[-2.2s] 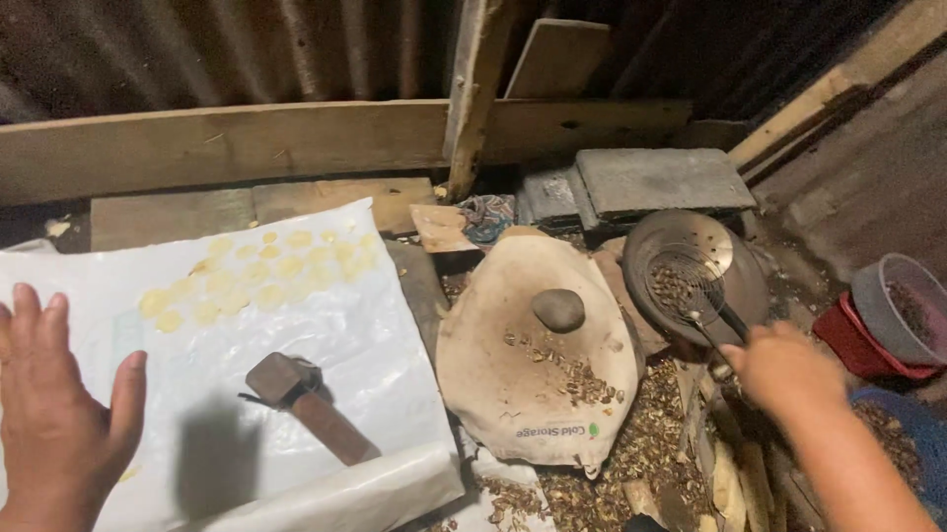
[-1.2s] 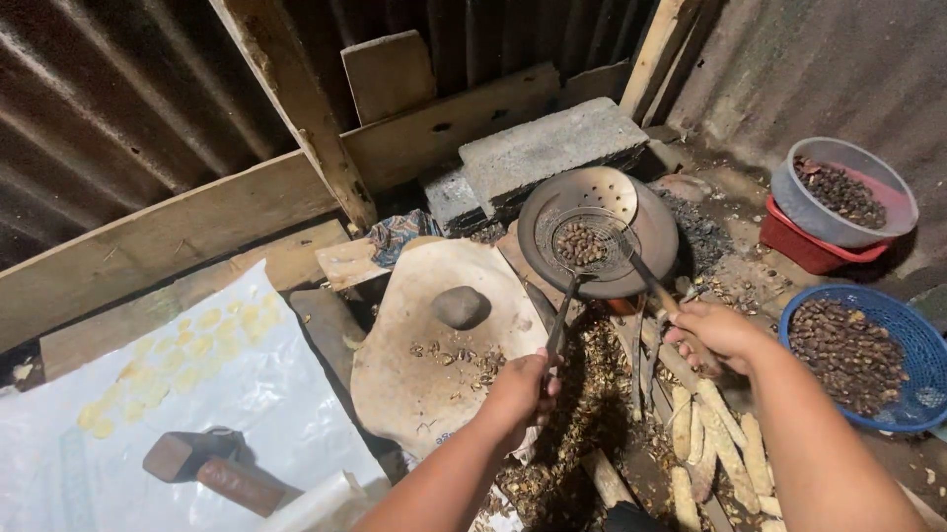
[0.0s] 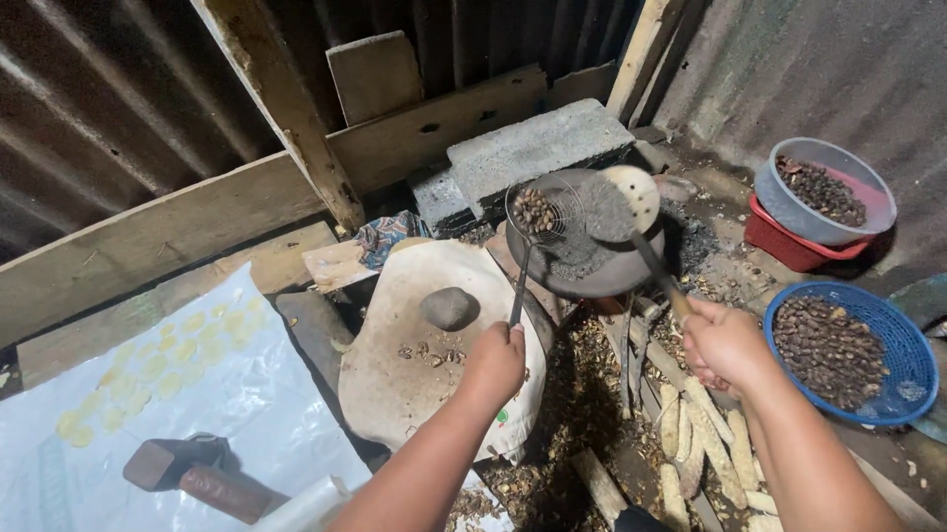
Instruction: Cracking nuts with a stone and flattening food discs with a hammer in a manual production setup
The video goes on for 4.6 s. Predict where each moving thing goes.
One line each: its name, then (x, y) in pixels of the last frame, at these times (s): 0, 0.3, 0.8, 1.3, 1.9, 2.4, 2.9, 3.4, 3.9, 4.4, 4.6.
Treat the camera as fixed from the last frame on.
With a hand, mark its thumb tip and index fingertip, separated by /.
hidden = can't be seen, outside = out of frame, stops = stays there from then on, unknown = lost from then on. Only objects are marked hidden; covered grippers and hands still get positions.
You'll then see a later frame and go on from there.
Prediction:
wire strainer with metal handle: (531, 233) (542, 254) (551, 263) (560, 269) (576, 267) (576, 267) (565, 275) (569, 269) (565, 237) (559, 222) (561, 226)
perforated metal skimmer with wooden handle: (636, 231) (644, 248) (648, 244) (642, 210) (890, 377) (834, 382) (823, 379) (837, 365) (665, 255) (598, 277) (609, 259)
batch of roasted brown nuts: (534, 211) (540, 232) (549, 239) hidden hidden hidden hidden hidden hidden hidden hidden
scoop of brown unshelled nuts: hidden hidden hidden hidden hidden (801, 342) (795, 339) (808, 326) (634, 236) (562, 256) hidden
left hand: (517, 327)/(516, 341) (519, 335)/(523, 355) (533, 342)/(531, 361) (533, 348)/(537, 363) (465, 370)/(443, 323) (549, 486)/(557, 451) (505, 326)/(533, 337) (532, 329)/(544, 338) (510, 307)/(533, 324) (505, 297)/(525, 312) (505, 297)/(526, 313)
right hand: (691, 316)/(691, 299) (705, 329)/(695, 314) (709, 337)/(698, 317) (692, 365)/(700, 312) (860, 501)/(872, 477) (894, 482)/(875, 472) (916, 493)/(895, 477) outside/(936, 480) (733, 354)/(724, 330) (662, 329)/(654, 323) (662, 338)/(662, 318)

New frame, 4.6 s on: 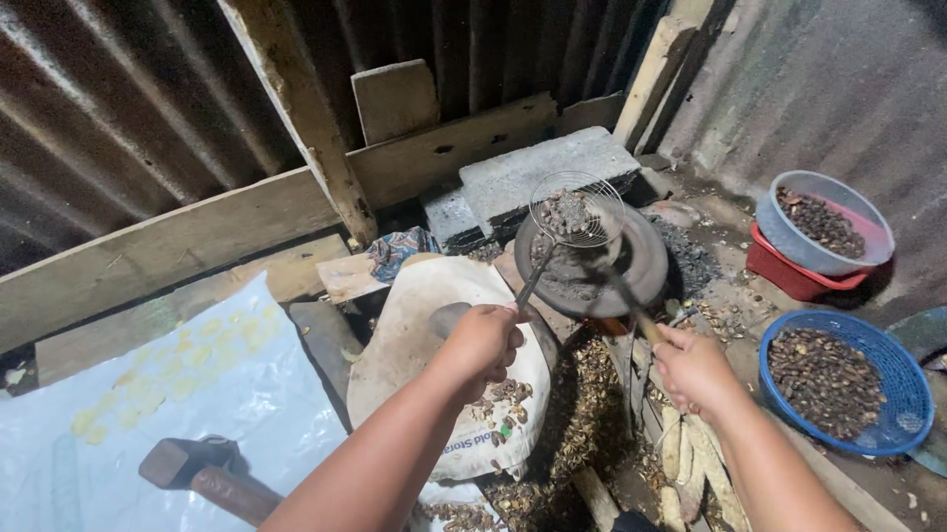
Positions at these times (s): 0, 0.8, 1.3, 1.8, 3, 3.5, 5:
wire strainer with metal handle: (562, 236) (556, 242) (581, 281) (589, 274) (581, 285) stops
perforated metal skimmer with wooden handle: (610, 272) (649, 251) (847, 371) (847, 357) (847, 357) (847, 357) hidden
round grey stone: (448, 321) (448, 321) (448, 321) (448, 321) (448, 321) (448, 321) (533, 363)
left hand: (511, 303)/(531, 319) (507, 313)/(527, 328) (574, 365)/(595, 383) (485, 395)/(472, 363) (552, 451)/(560, 429) (521, 364)/(536, 359) (457, 369)/(458, 359)
right hand: (660, 344)/(661, 327) (679, 362)/(677, 318) (816, 452)/(853, 455) (659, 377)/(653, 353) (575, 267)/(598, 263) (573, 275)/(580, 258) (523, 375)/(532, 347)

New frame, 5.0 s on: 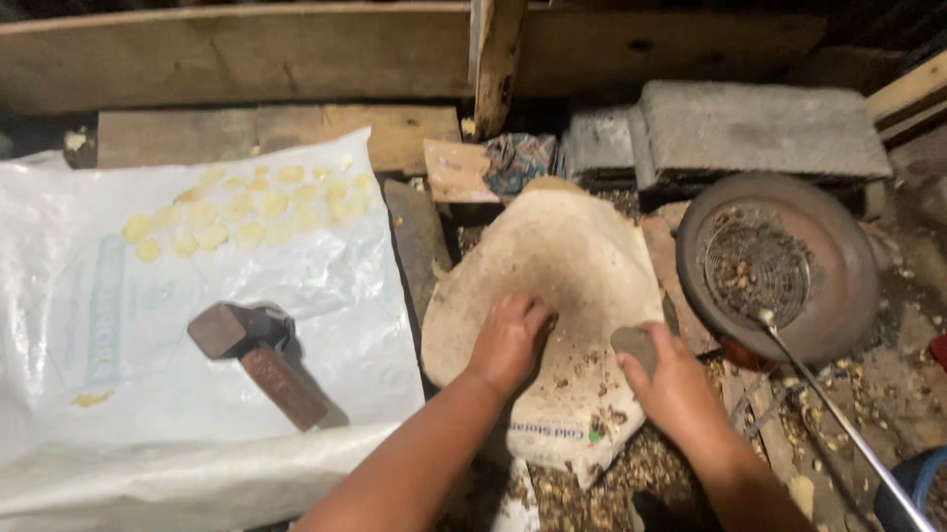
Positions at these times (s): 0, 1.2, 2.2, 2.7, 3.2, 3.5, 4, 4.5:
round grey stone: (635, 349) (570, 318) (555, 317) (564, 321) (554, 307) (552, 322) (551, 317) (543, 319)
left hand: (549, 325)/(553, 314) (540, 334)/(535, 307) (525, 328)/(525, 307) (533, 330)/(526, 323) (515, 328)/(514, 310) (527, 326)/(519, 320) (503, 336)/(514, 318) (512, 324)/(505, 320)
right hand: (618, 357)/(635, 328) (562, 331)/(562, 295) (554, 342)/(550, 304) (556, 341)/(557, 303) (548, 322)/(554, 289) (550, 347)/(544, 311) (546, 333)/(555, 298) (533, 339)/(536, 302)

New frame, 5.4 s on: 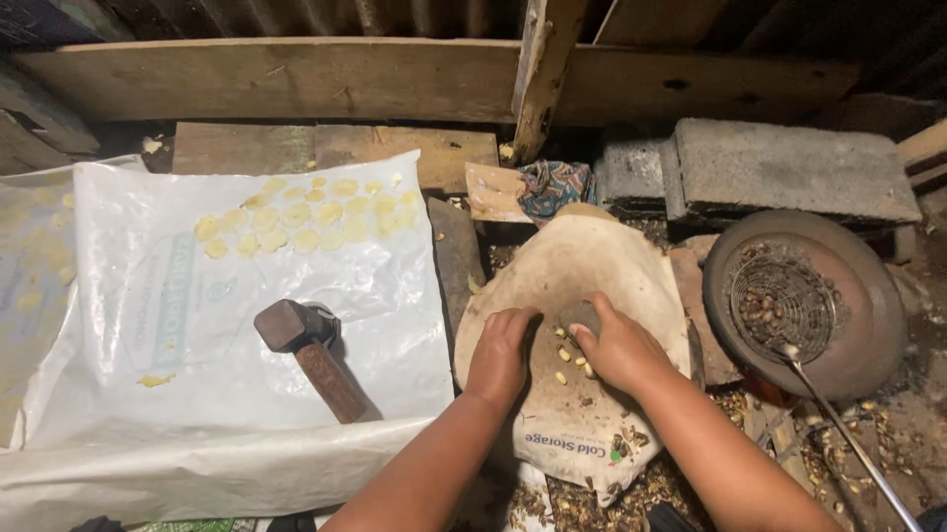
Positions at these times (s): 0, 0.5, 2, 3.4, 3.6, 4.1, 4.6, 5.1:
round grey stone: (583, 321) (551, 323) (592, 289) (600, 280) stops
handful of nuts with pale kernels: (571, 358) (571, 358) (571, 358) (570, 358) (567, 357) (558, 365) (589, 370) (466, 188)
left hand: (527, 336)/(538, 308) (525, 340)/(512, 302) (542, 354)/(526, 314) (530, 333)/(537, 325) (549, 351)/(551, 343) (562, 366)/(556, 353) (554, 349)/(563, 346) (479, 176)/(494, 174)
right hand: (578, 330)/(586, 302) (543, 346)/(544, 309) (590, 307)/(579, 273) (563, 359)/(565, 353) (565, 355)/(567, 353) (607, 332)/(598, 341) (607, 362)/(592, 359) (538, 325)/(529, 316)

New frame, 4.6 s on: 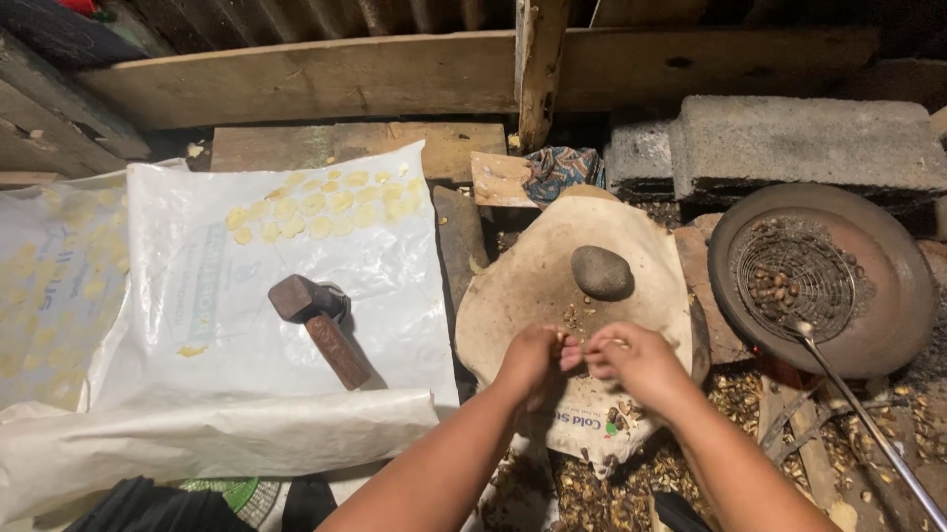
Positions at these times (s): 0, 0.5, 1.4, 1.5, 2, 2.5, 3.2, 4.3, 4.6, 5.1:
square-headed hammer with wooden handle: (317, 324) (317, 324) (290, 118) (294, 135) (341, 188) (332, 204) (305, 196) (279, 204) (162, 140) (249, 202)
handful of nuts with pale kernels: (577, 346) (482, 165) (393, 219) (389, 220) hidden hidden (332, 233) (332, 243) (332, 246) (319, 248)
left hand: (557, 333)/(566, 330) (474, 159)/(491, 157) (402, 223)/(397, 220) (396, 227)/(391, 223) (359, 233)/(361, 229) (359, 241)/(356, 236) (343, 241)/(343, 236) (327, 251)/(325, 247) (342, 251)/(338, 245) (296, 262)/(297, 249)
right hand: (603, 343)/(589, 340) (526, 300)/(521, 293) (430, 174)/(445, 174) (416, 192)/(426, 177) (413, 228)/(441, 229) (408, 243)/(432, 245) (399, 233)/(413, 217) (373, 234)/(401, 230) (348, 184)/(351, 170) (356, 233)/(375, 223)

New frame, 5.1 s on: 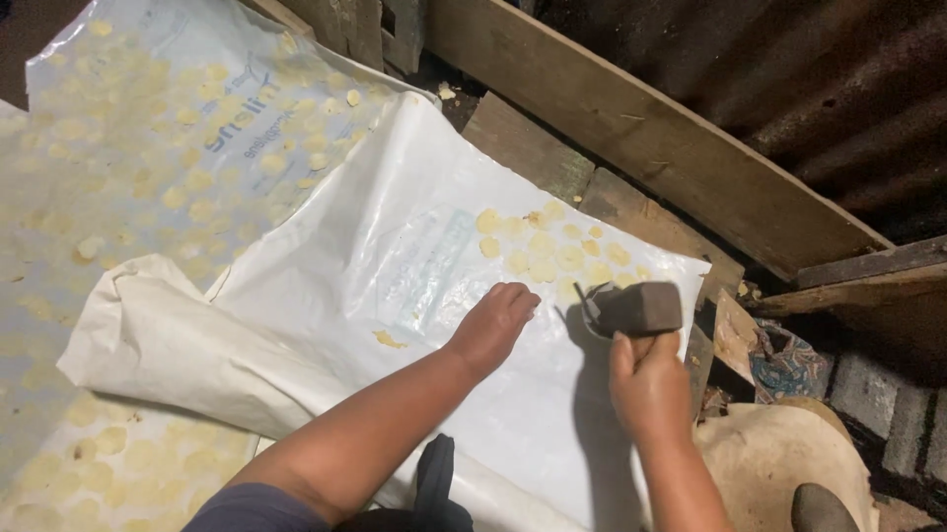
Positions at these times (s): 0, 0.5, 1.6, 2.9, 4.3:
square-headed hammer with wooden handle: (639, 315) (729, 304) (773, 227) (527, 282) (564, 382)
handful of nuts with pale kernels: (568, 325) (554, 317) (536, 296) hidden hidden
left hand: (528, 316)/(537, 303) (554, 322)/(551, 316) (530, 301)/(535, 261) (459, 288)/(462, 254) (478, 240)/(458, 200)
right hand: (625, 344)/(641, 340) (681, 328)/(694, 308) (730, 256)/(760, 233) (521, 312)/(549, 307) (565, 434)/(585, 414)

